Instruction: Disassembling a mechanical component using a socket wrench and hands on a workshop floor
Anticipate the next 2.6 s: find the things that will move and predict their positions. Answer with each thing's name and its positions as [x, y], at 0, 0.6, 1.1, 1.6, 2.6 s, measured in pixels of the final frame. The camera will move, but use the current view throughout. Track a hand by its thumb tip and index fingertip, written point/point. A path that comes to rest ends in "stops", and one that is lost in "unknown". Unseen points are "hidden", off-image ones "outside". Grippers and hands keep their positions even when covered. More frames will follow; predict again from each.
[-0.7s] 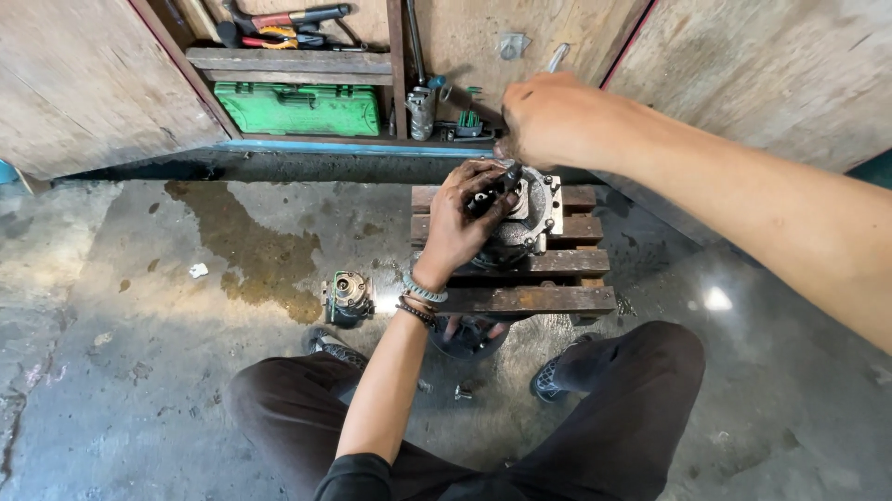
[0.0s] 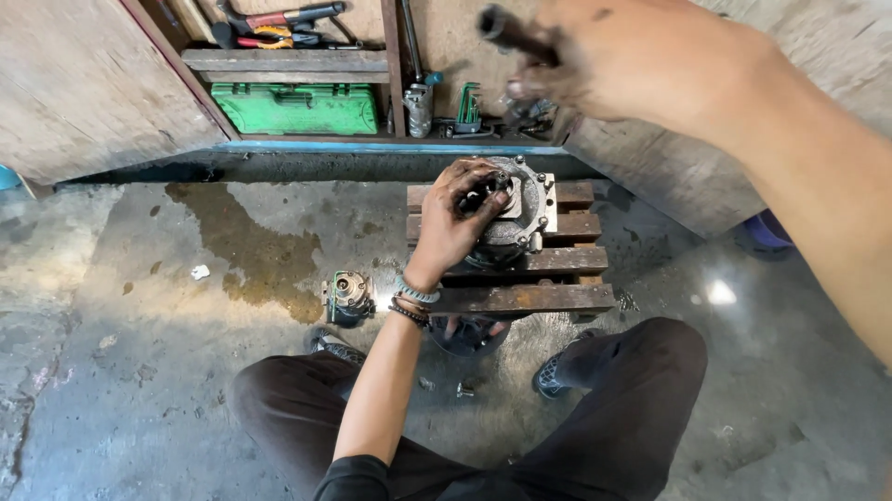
dark metal socket wrench: [527, 42] [587, 219] [568, 233] [564, 230] [571, 233]
left hand: [506, 199]/[498, 174] [454, 197]/[446, 204] [490, 250]/[443, 207] [493, 249]/[463, 212] [489, 251]/[449, 212]
right hand: [536, 83]/[564, 67] [585, 234]/[589, 208] [561, 247]/[562, 220] [558, 255]/[555, 230] [555, 246]/[560, 200]

